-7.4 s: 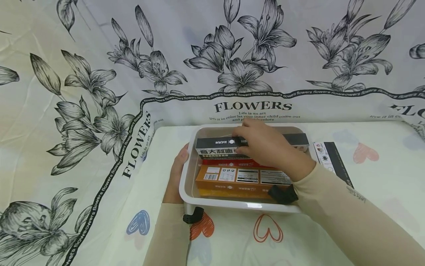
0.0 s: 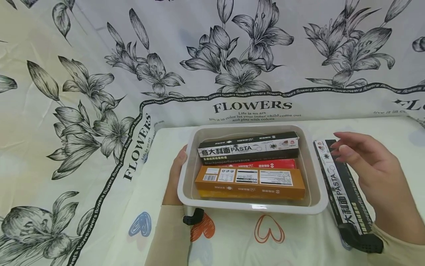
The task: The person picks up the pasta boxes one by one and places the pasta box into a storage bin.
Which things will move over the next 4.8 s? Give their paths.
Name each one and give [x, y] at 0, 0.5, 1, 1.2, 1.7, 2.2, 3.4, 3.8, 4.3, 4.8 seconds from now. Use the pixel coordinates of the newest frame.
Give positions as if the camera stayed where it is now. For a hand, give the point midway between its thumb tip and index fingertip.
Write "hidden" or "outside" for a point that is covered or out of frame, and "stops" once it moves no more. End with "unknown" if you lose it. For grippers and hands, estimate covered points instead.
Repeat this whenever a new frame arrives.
right hand: [336, 142] [341, 139] [348, 138] [351, 138] [352, 138] [344, 142] [343, 148] [344, 149] [343, 151] [343, 155]

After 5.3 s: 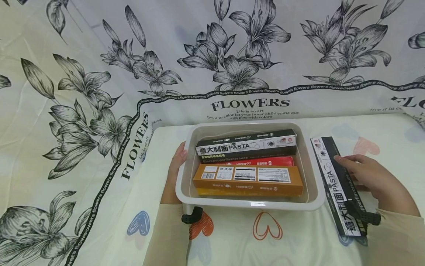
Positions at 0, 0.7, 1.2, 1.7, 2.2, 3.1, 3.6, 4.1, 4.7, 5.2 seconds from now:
black and white pasta box: [337, 185] [337, 185] [336, 184] [336, 184] [335, 182] [337, 176] [339, 171] [341, 168] [342, 162] [346, 156]
right hand: [340, 160] [339, 161] [337, 164] [337, 164] [336, 162] [342, 156] [346, 151] [348, 147] [353, 142] [359, 137]

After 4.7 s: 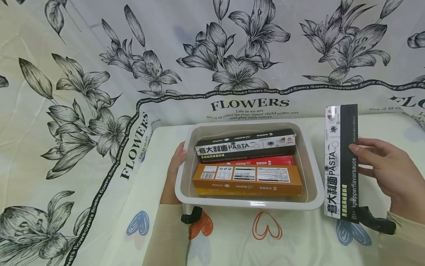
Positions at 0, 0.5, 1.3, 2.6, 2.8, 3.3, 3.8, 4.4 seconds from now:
black and white pasta box: [342, 162] [345, 156] [353, 147] [358, 136] [356, 135] [350, 134] [348, 134] [335, 134]
right hand: [352, 142] [359, 137] [367, 131] [374, 126] [372, 127] [364, 128] [363, 129] [353, 133]

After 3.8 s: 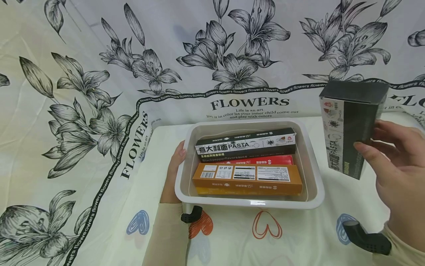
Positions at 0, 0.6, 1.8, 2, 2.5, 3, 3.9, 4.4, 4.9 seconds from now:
black and white pasta box: [348, 133] [335, 133] [312, 143] [311, 144] [301, 150] [284, 156] [253, 169] [249, 169] [246, 162]
right hand: [363, 128] [353, 132] [330, 150] [329, 152] [326, 161] [318, 160] [269, 173] [247, 168] [233, 162]

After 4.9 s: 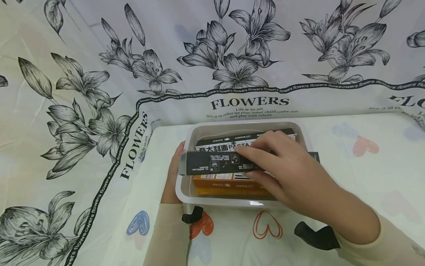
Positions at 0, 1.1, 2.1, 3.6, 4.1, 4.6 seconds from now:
right hand: [236, 163] [226, 162] [223, 167] [234, 163] [255, 152] [282, 144]

